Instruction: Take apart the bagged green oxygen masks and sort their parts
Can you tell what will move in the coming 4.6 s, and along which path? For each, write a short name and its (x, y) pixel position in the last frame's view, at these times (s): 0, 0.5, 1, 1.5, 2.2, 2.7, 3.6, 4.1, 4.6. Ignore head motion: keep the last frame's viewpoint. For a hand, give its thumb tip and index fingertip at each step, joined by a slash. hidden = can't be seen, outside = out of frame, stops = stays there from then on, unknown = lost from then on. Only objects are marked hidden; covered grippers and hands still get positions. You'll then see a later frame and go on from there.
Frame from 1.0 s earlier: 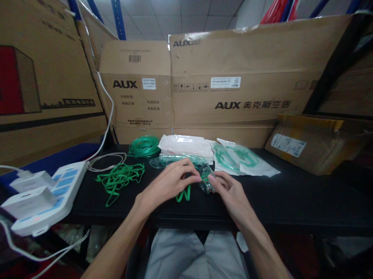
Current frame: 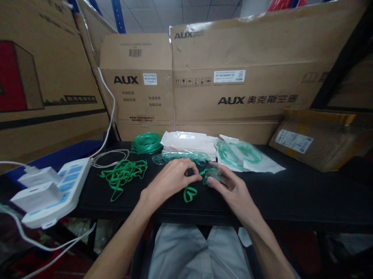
clear green oxygen mask: (212, 175) (208, 180) (207, 179) (205, 179) (207, 179) (213, 180) (212, 179) (208, 178) (209, 176)
green elastic strap: (190, 191) (193, 188) (179, 179) (185, 181) (189, 183) (186, 186) (133, 164) hidden hidden
left hand: (203, 178)/(198, 175) (202, 175)/(200, 173) (189, 169)/(187, 170) (196, 172)/(195, 172) (200, 174)/(201, 174) (196, 185)/(195, 173) (144, 147)/(143, 147) (188, 159)/(184, 171) (204, 169)/(204, 174)
right hand: (209, 179)/(209, 163) (203, 186)/(202, 173) (205, 183)/(202, 172) (204, 185)/(201, 174) (203, 184)/(201, 173) (209, 178)/(209, 172) (208, 179)/(209, 172) (203, 183)/(206, 173) (205, 180)/(205, 167)

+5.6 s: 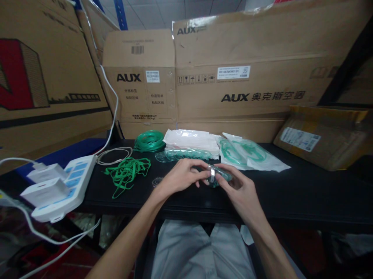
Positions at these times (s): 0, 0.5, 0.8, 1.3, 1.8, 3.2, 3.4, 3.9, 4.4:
clear green oxygen mask: (217, 176) (221, 174) (220, 174) (222, 174) (221, 178) (211, 176) (210, 176) (223, 164) (211, 151)
left hand: (213, 174)/(214, 172) (215, 171)/(211, 173) (219, 178)/(216, 183) (220, 179)/(218, 183) (217, 181)/(221, 172) (174, 182)/(170, 180) (167, 188)/(163, 186) (173, 178)/(174, 167) (202, 152)/(204, 150)
right hand: (216, 174)/(214, 168) (219, 172)/(218, 166) (219, 172)/(217, 166) (219, 173)/(216, 168) (218, 171)/(220, 170) (209, 178)/(207, 173) (209, 178)/(207, 172) (217, 166)/(220, 158) (211, 153)/(212, 147)

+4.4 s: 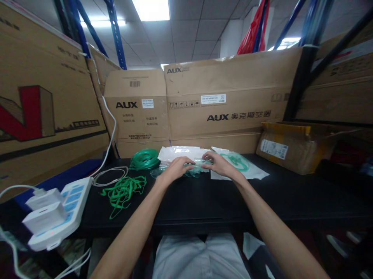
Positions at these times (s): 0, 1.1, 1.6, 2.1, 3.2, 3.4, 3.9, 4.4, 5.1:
clear green oxygen mask: (202, 165) (196, 170) (195, 173) (195, 172) (200, 170) (200, 170) hidden hidden hidden
white and clear packaging pouch: (242, 164) (242, 164) (242, 164) (242, 164) (243, 163) (243, 163) (215, 142) (204, 140) (212, 152)
coil of green tubing: (236, 161) (236, 161) (236, 161) (236, 161) (236, 161) (236, 161) (220, 150) (203, 139) (215, 153)
clear green oxygen mask: hidden hidden hidden hidden hidden hidden hidden (199, 132) (208, 145)
green elastic strap: hidden hidden hidden hidden hidden hidden hidden (202, 131) (211, 144)
left hand: (194, 166)/(195, 164) (190, 168)/(194, 165) (194, 167)/(194, 166) (195, 169)/(194, 166) (195, 167)/(195, 163) (194, 161)/(196, 158) (217, 139)/(223, 146) (197, 139)/(199, 141) (196, 141)/(204, 147)
right hand: (202, 167)/(203, 161) (198, 169)/(198, 170) (196, 170)/(198, 172) (196, 167)/(199, 171) (220, 160)/(223, 157) (222, 159)/(225, 159) (220, 149)/(215, 148) (231, 153)/(230, 156) (222, 156)/(223, 156)

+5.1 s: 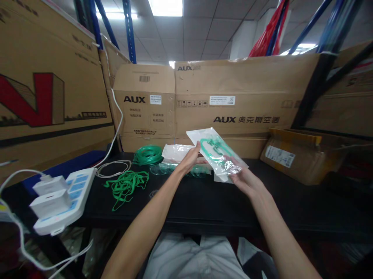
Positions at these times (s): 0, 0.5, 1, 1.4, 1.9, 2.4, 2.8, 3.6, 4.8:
white and clear packaging pouch: (217, 153) (190, 142) (190, 152) (194, 155) (191, 155) (187, 154) stops
coil of green tubing: (220, 154) (230, 160) (272, 151) (271, 150) (263, 155) (226, 171) (203, 193) (205, 206) (205, 206)
clear green oxygen mask: (213, 146) (216, 155) (262, 146) (262, 145) (252, 147) (215, 160) (193, 173) (194, 181) (192, 182)
green elastic strap: (216, 146) (224, 157) (265, 153) (265, 150) (255, 153) (219, 166) (193, 184) (192, 194) (192, 193)
left hand: (202, 141)/(209, 148) (173, 139)/(179, 140) (181, 141)/(163, 140) (207, 162)/(203, 154) (198, 146)/(195, 144) (202, 137)/(200, 137) (199, 173)/(199, 167) (201, 185)/(200, 185) (199, 185)/(199, 184)
right hand: (227, 159)/(228, 158) (249, 157)/(249, 162) (285, 150)/(282, 152) (285, 150)/(283, 154) (281, 152)/(276, 159) (244, 161)/(241, 169) (217, 185)/(217, 190) (200, 184)/(200, 186) (201, 184)/(199, 187)

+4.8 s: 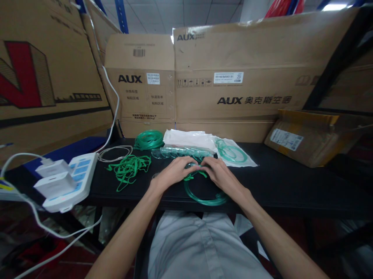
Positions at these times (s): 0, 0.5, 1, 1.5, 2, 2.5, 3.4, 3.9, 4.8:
coil of green tubing: (206, 187) (208, 185) (211, 183) (215, 185) (226, 177) (222, 167) (150, 117) (149, 135) (149, 135)
clear green oxygen mask: (194, 165) (192, 164) (191, 165) hidden hidden hidden (180, 165) (180, 165) (201, 164)
green elastic strap: (194, 175) (194, 171) (199, 172) (197, 175) (198, 170) (196, 169) (190, 166) (190, 166) (199, 179)
left hand: (201, 168)/(201, 167) (195, 163)/(194, 161) (202, 169)/(203, 163) (201, 169)/(201, 169) (202, 161)/(202, 159) (205, 157)/(207, 163) (136, 117)/(139, 120) unknown
right hand: (203, 167)/(201, 170) (206, 168)/(202, 166) (219, 172)/(225, 172) (224, 172)/(225, 170) (234, 159)/(230, 156) unknown

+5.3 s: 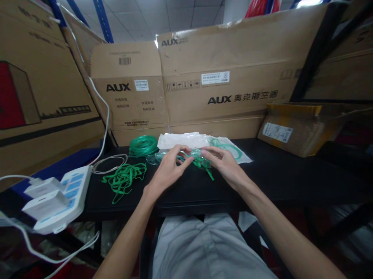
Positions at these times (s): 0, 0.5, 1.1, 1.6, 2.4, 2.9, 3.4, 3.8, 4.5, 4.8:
clear green oxygen mask: (196, 157) (200, 159) (202, 160) (204, 163) (199, 166) (200, 162) (201, 161) (215, 145) (209, 159) (221, 146)
green elastic strap: (203, 165) (202, 168) (198, 170) (194, 173) (187, 177) (175, 179) (176, 176) (168, 168) (190, 169) (187, 166)
left hand: (193, 160)/(192, 154) (199, 163)/(200, 162) (194, 162)/(196, 162) (184, 159)/(185, 162) (189, 161)/(189, 162) (185, 167)/(185, 171) (188, 161)/(192, 164) (178, 152)/(178, 157) (193, 162)/(195, 164) (190, 163)/(190, 166)
right hand: (200, 151)/(198, 150) (198, 154)/(198, 152) (195, 157)/(197, 158) (196, 158)/(200, 165) (198, 160)/(197, 165) (200, 163)/(204, 166) (199, 164)/(201, 163) (213, 146)/(213, 148) (202, 158)/(206, 163) (219, 142)/(220, 145)

